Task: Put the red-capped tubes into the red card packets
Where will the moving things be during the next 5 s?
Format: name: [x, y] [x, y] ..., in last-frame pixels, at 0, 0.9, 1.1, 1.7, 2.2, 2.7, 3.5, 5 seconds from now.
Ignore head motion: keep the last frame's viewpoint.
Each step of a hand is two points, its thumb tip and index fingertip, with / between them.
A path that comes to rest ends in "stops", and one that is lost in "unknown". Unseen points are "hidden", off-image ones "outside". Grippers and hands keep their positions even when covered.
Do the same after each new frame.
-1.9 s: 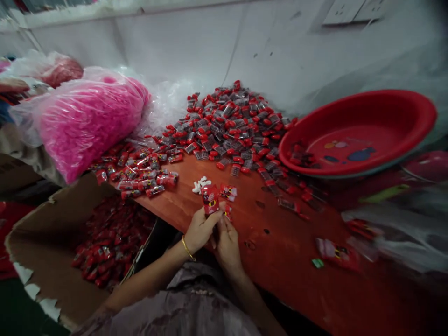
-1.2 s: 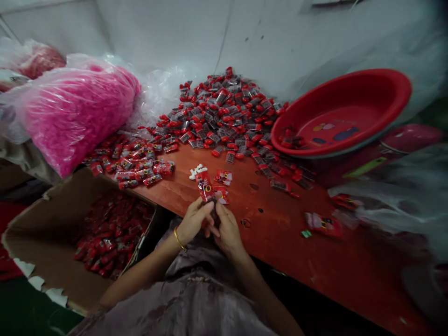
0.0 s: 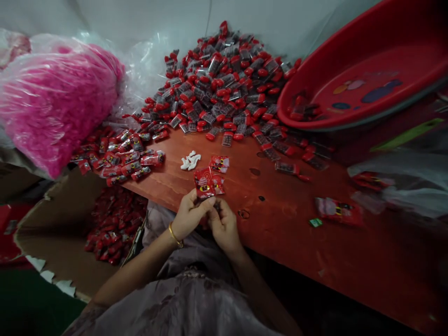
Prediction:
red card packet: [204, 184] [171, 165] [167, 161] [173, 178] [175, 178] [173, 179] [174, 184] [163, 178]
red-capped tube: [214, 203] [186, 181] [181, 174] hidden hidden hidden hidden hidden
left hand: [214, 196]/[214, 194] [188, 174]/[194, 170] [178, 170]/[185, 169] [172, 187]/[176, 178] [173, 189]/[177, 179] [173, 191]/[176, 176] [175, 188]/[178, 180] [161, 184]/[164, 172]
right hand: [208, 203]/[205, 204] [183, 184]/[182, 179] [180, 179]/[179, 178] [173, 183]/[173, 182] [171, 186]/[175, 184] [168, 186]/[174, 185] [176, 183]/[177, 187] [174, 121]/[169, 108]

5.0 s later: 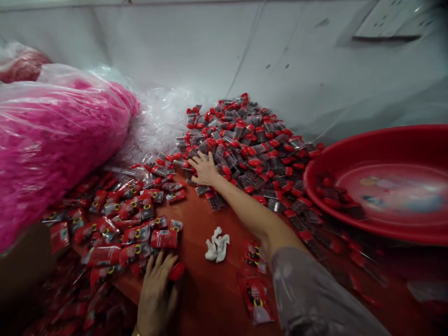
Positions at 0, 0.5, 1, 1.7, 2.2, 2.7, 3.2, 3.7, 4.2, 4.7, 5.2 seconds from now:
red card packet: [176, 272] [180, 268] [181, 272] [181, 271] [178, 267] [174, 260] [175, 261] stops
red-capped tube: hidden hidden hidden hidden hidden [330, 184] [351, 331] outside outside outside outside
left hand: [169, 278]/[177, 258] [171, 278]/[178, 257] [167, 282]/[177, 258] [168, 280]/[178, 259] [171, 275]/[177, 257] [177, 272]/[174, 251] [195, 273]/[190, 249] outside/[260, 281] outside outside outside
right hand: [191, 176]/[188, 161] [238, 187]/[234, 183] [152, 174]/[148, 162] [194, 178]/[189, 176] [230, 187]/[225, 188] [312, 181]/[315, 183] [348, 322]/[342, 315] outside outside outside/[325, 332] outside/[312, 315]

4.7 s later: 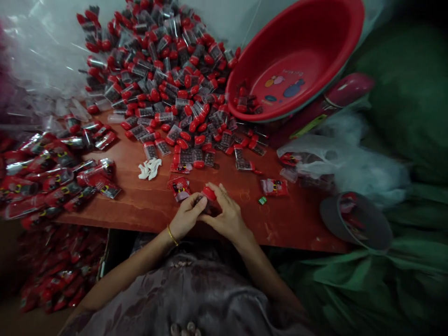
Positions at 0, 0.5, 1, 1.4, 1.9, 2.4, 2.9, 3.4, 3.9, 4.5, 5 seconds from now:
red-capped tube: [209, 199] [210, 198] [211, 184] [211, 184] [211, 184] [211, 184] [211, 187] [203, 208] [198, 205] [193, 191] [191, 193]
red card packet: [181, 189] [181, 189] [181, 189] [175, 188] [181, 191] [186, 189] [179, 185] [185, 191] [183, 190] [173, 177] [171, 178]
left hand: [209, 198]/[208, 203] [205, 202]/[206, 199] [175, 189]/[176, 177] [174, 188]/[170, 180] [181, 188]/[180, 195] [187, 186]/[185, 185] [180, 180]/[176, 186] [185, 185]/[185, 188] [191, 192]/[190, 192] [185, 185]/[187, 186] [185, 181]/[189, 183]
right hand: [198, 212]/[206, 183] [204, 206]/[211, 183] [180, 191]/[176, 182] [180, 189]/[176, 187] [184, 191]/[186, 204] [197, 186]/[197, 196] [204, 187]/[216, 179] [207, 209]/[201, 204] [199, 203]/[194, 202] [194, 194]/[195, 194] [187, 197]/[190, 199]

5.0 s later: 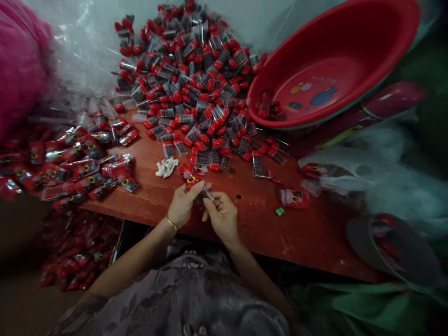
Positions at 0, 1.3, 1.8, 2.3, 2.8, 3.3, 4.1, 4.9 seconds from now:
red-capped tube: [261, 171] [261, 171] [261, 171] [261, 171] [219, 193] [229, 209] [223, 209] [247, 190]
left hand: [205, 182]/[207, 185] [211, 185]/[217, 189] [203, 190]/[210, 197] [83, 154]/[101, 147] [227, 204]/[223, 189] [233, 221]/[226, 218] [223, 216]/[223, 204] [189, 190]/[183, 177]
right hand: [204, 198]/[207, 200] [206, 200]/[209, 201] [191, 197]/[205, 201] [269, 180]/[272, 176] [232, 197]/[227, 199] [254, 194]/[227, 183] [223, 188]/[219, 191] [196, 189]/[192, 183]

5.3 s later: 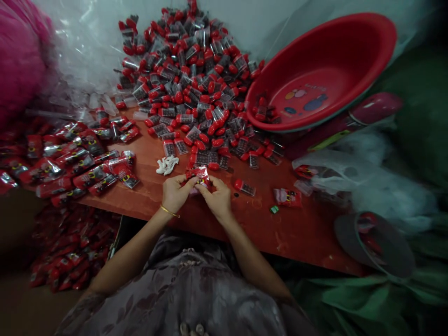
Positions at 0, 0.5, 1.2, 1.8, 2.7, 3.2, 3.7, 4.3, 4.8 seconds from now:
red-capped tube: [245, 188] [245, 188] [245, 187] [233, 205] [225, 195] [215, 193] hidden hidden hidden
red card packet: [202, 177] [214, 169] [207, 182] [214, 185] [208, 183] [199, 178] [188, 184] hidden hidden
left hand: [196, 178]/[195, 180] [195, 177]/[188, 165] [210, 175]/[201, 183] [212, 176]/[208, 184] [219, 193]/[212, 191] [215, 187]/[213, 192] [192, 190]/[197, 198] [158, 168]/[162, 168] [197, 175]/[198, 182]
right hand: [198, 183]/[201, 175] [216, 172]/[216, 183] [238, 186]/[246, 178] [235, 207]/[233, 206] [222, 197]/[220, 196] [212, 196]/[210, 195] [180, 197]/[196, 190] [195, 186]/[191, 183] [199, 186]/[202, 173]

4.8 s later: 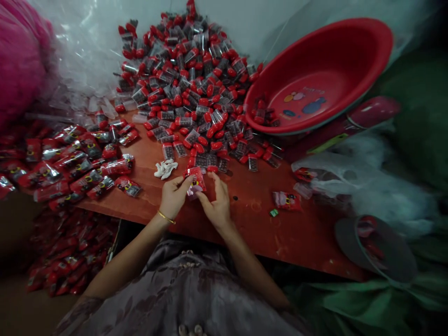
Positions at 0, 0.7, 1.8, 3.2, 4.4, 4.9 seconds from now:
red card packet: [195, 182] [191, 183] [204, 186] [190, 185] hidden hidden
red-capped tube: hidden [213, 165] [219, 203] [207, 194] hidden hidden
red card packet: hidden hidden hidden hidden [194, 185] [203, 184]
left hand: [196, 179]/[197, 186] [188, 172]/[184, 178] [206, 183]/[201, 190] [204, 190]/[208, 190] [196, 197]/[193, 186] [199, 183]/[201, 186]
right hand: [199, 190]/[201, 176] [216, 171]/[206, 160] [218, 208]/[216, 196] [199, 193]/[206, 197] [201, 188]/[196, 185] [203, 189]/[203, 181]

